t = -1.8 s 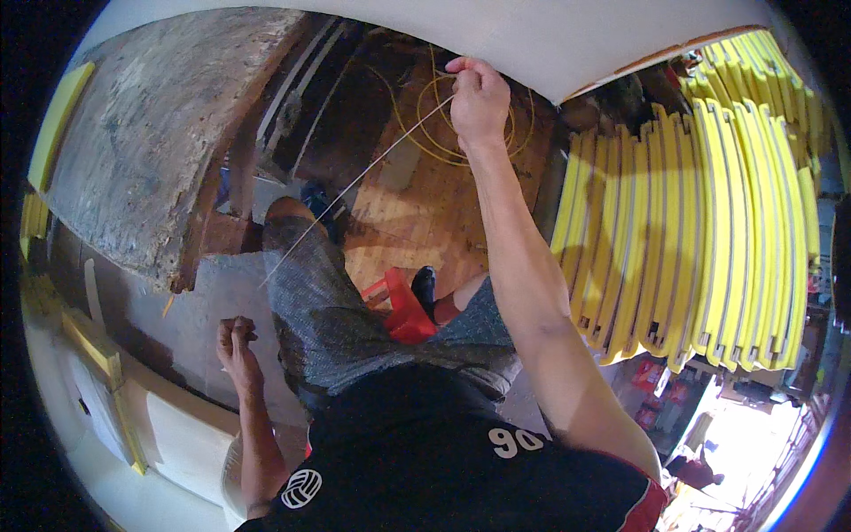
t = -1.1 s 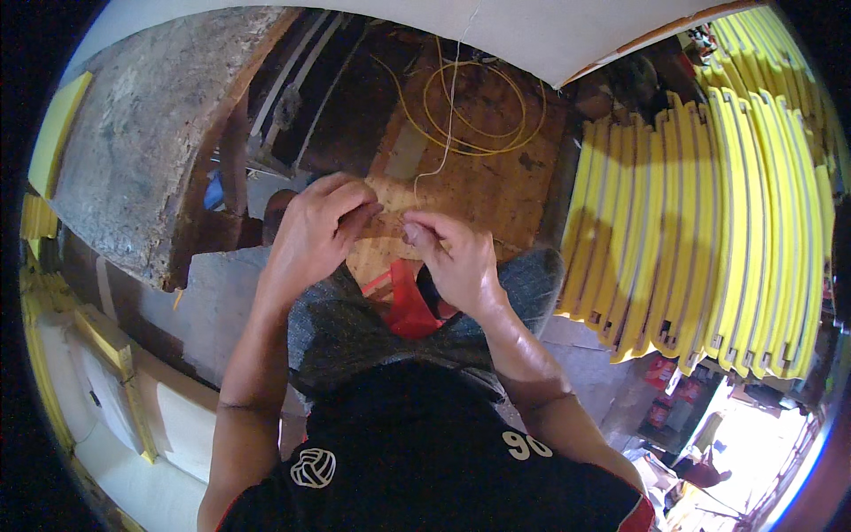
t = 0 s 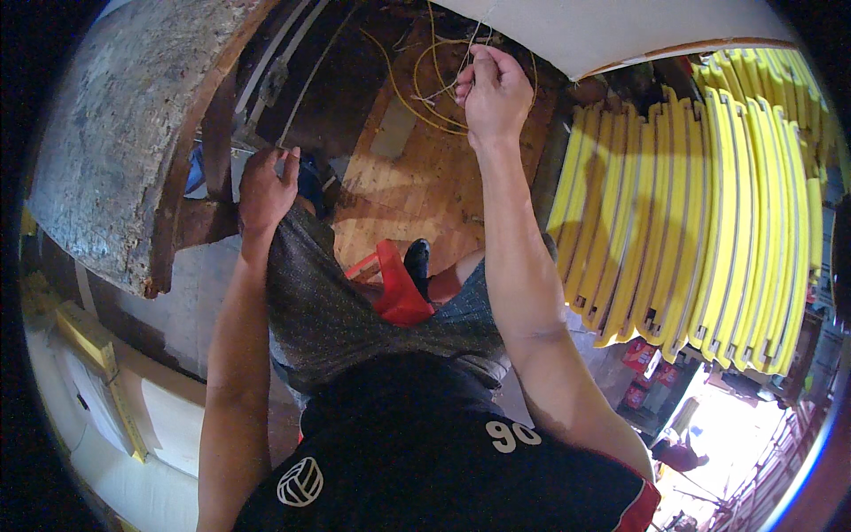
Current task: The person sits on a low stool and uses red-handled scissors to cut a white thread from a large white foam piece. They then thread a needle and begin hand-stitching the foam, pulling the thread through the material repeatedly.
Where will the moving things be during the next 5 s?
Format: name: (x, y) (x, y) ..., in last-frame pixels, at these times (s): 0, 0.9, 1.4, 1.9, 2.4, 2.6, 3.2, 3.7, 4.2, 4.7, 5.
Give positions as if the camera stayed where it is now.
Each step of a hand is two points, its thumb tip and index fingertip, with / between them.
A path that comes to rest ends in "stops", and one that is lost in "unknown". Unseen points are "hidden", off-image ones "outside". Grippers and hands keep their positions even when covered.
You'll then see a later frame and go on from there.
white thread with needle: (455, 77) (457, 75) (465, 80) (458, 77) (467, 81) (471, 83) (489, 82) (475, 76) (460, 76) (484, 43) (463, 48)
left hand: (296, 150)/(282, 151) (295, 150)/(284, 154) (294, 149)/(283, 153) (294, 150)/(284, 154) (294, 150)/(282, 154) (295, 149)/(284, 152) (304, 146)/(292, 150) (297, 148)/(283, 155) (300, 148)/(290, 153) (423, 27)/(416, 18) (444, 17)/(436, 12)
right hand: (481, 51)/(470, 50) (477, 46)/(467, 48) (487, 47)/(481, 38) (483, 48)/(476, 43) (491, 45)/(482, 40) (492, 40)/(483, 37) (497, 37)/(490, 32) (507, 45)/(496, 48) (510, 37)/(495, 38) (503, 47)/(504, 38) (485, 37)/(482, 29)

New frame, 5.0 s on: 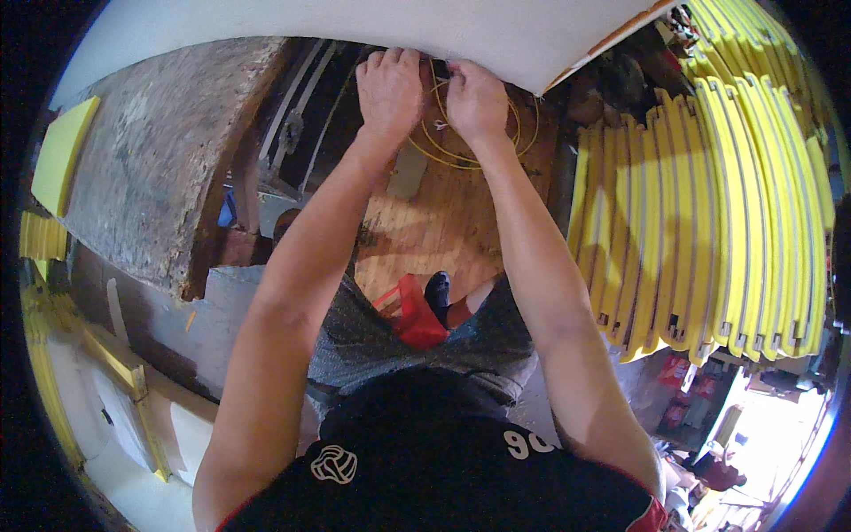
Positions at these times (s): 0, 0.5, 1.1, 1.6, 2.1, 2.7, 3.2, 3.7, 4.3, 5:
white thread with needle: (440, 88) (443, 84) (342, 94) (281, 159) (406, 81) (366, 106) (364, 97) (326, 132) hidden hidden
left hand: (418, 64)/(412, 59) (389, 69)/(388, 65) (211, 192)/(209, 185) (148, 348)/(143, 345) (254, 354)/(252, 336) (354, 153)/(363, 134) (340, 162)/(346, 162) (326, 179)/(325, 171) (418, 128)/(411, 122) (512, 101)/(503, 94)
right hand: (456, 74)/(454, 67) (453, 90)/(459, 77) (504, 94)/(501, 83) (411, 67)/(405, 59) (394, 110)/(386, 102) (440, 269)/(441, 248) (490, 278)/(506, 258) (504, 276)/(514, 264) (830, 268)/(831, 266) (816, 256)/(813, 258)

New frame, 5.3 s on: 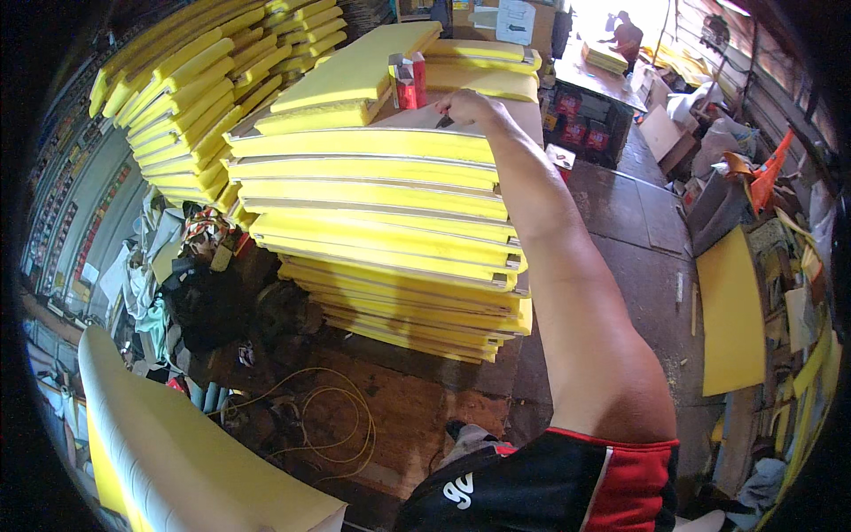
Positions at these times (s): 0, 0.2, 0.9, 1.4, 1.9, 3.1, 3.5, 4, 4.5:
red-handled scissors: (449, 118) (453, 117) (456, 96) (404, 451) (376, 510) (356, 531) (366, 528) outside outside
left hand: (350, 486)/(345, 485) (349, 488)/(344, 488) (352, 496)/(347, 497) outside outside outside outside outside outside
right hand: (454, 113)/(436, 108) (467, 115)/(458, 115) (461, 113)/(468, 92) (406, 452)/(408, 435) (382, 508)/(384, 491) (364, 527)/(365, 506) (371, 525)/(372, 504) (399, 526)/(389, 520) outside

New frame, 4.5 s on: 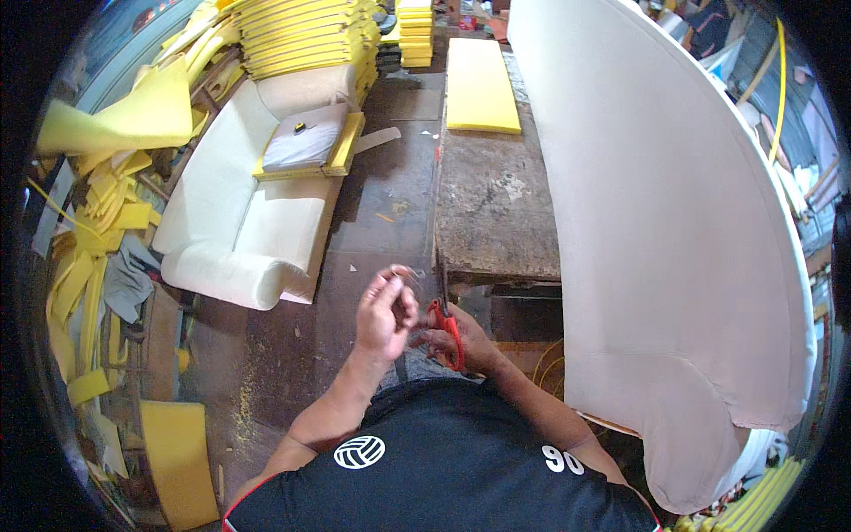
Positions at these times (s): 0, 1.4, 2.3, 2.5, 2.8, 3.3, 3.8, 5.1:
red-handled scissors: (445, 319) (389, 187) (418, 145) (414, 131) (420, 111) (417, 86) (432, 55) (463, 27)
white thread with needle: (416, 275) (317, 200) (375, 212) (382, 180) (395, 124) (409, 88) hidden (452, 20)
left hand: (397, 279)/(404, 272) (266, 190)/(270, 191) (307, 211)/(309, 211) (321, 187)/(318, 186) (390, 118)/(394, 121) (408, 85)/(411, 88) (413, 54)/(413, 57) (447, 20)/(453, 22)
right hand: (425, 336)/(429, 319) (388, 193)/(394, 188) (414, 150)/(423, 148) (411, 135)/(418, 134) (417, 114)/(424, 114) (411, 88)/(417, 89) (423, 56)/(428, 55) (459, 27)/(463, 27)

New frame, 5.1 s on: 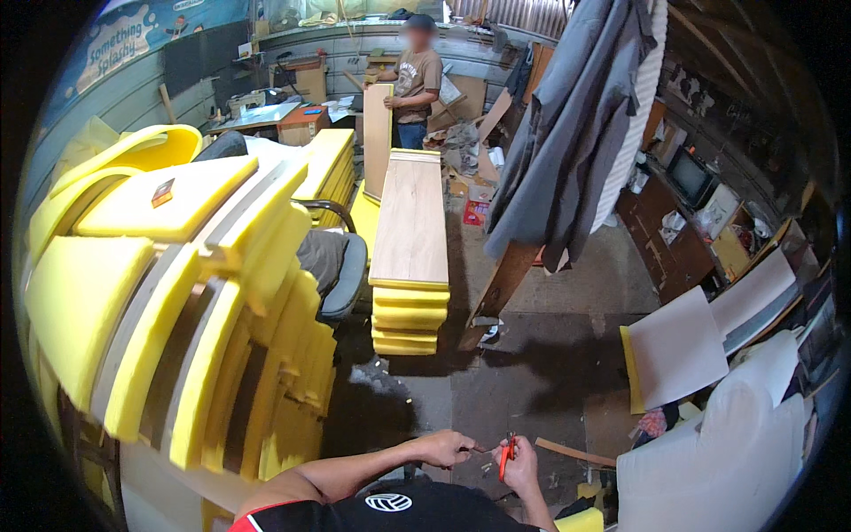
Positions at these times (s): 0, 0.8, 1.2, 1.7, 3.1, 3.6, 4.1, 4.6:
red-handled scissors: (508, 452) (528, 390) (584, 370) (623, 379) (717, 323) (754, 335) (776, 326) (771, 332)
white thread with needle: (483, 451) (510, 387) (558, 387) (606, 383) hidden hidden (786, 342) hidden
left hand: (467, 457)/(484, 451) (496, 394)/(508, 392) (550, 380)/(562, 378) (598, 380)/(602, 386) (684, 303)/(684, 305) (738, 317)/(736, 320) (784, 343)/(784, 346) (783, 363)/(783, 367)
right hand: (496, 454)/(506, 447) (521, 392)/(528, 387) (578, 370)/(585, 365) (615, 382)/(625, 381) (715, 321)/(719, 325) (752, 334)/(758, 340) (776, 327)/(777, 332) (773, 339)/(773, 342)

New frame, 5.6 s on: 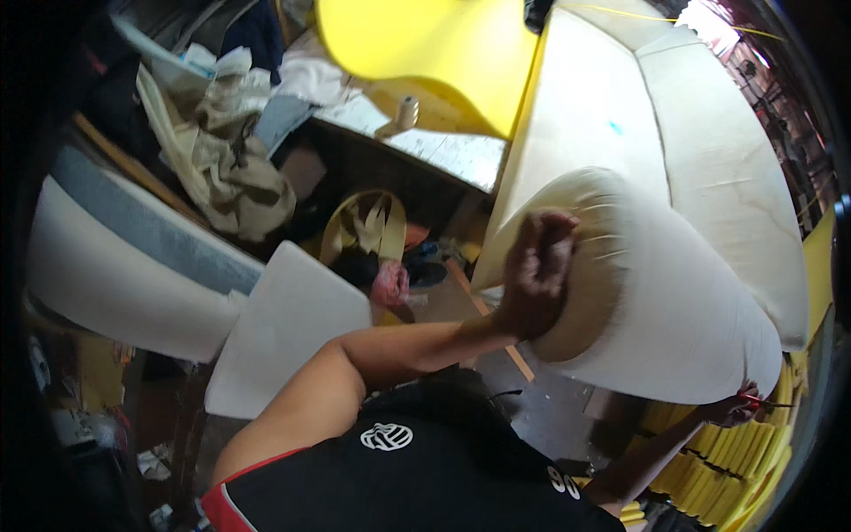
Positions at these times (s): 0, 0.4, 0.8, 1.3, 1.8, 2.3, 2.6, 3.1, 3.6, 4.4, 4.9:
red-handled scissors: (761, 402) (781, 407) (761, 333) (759, 406) (564, 107) (435, 140) (439, 139) (450, 154) (461, 163) stops
white thread with needle: hidden hidden hidden hidden hidden (461, 115) (469, 118) (476, 135) (477, 145) (476, 141) (471, 137)
left hand: (564, 230)/(571, 223) (486, 308)/(495, 304) (388, 266)/(397, 260) (451, 188)/(453, 189) (434, 140)/(439, 147) (455, 106)/(470, 119) (465, 112)/(484, 124) (472, 130)/(474, 135) (469, 141)/(478, 151) (472, 136)/(479, 146) (468, 132)/(476, 144)
right hand: (753, 393)/(758, 391) (776, 408)/(781, 400) (763, 342)/(769, 325) (743, 439)/(751, 422) (545, 106)/(568, 127) (419, 135)/(433, 151) (427, 133)/(436, 154) (435, 151)/(451, 170) (445, 164)/(468, 179) stops

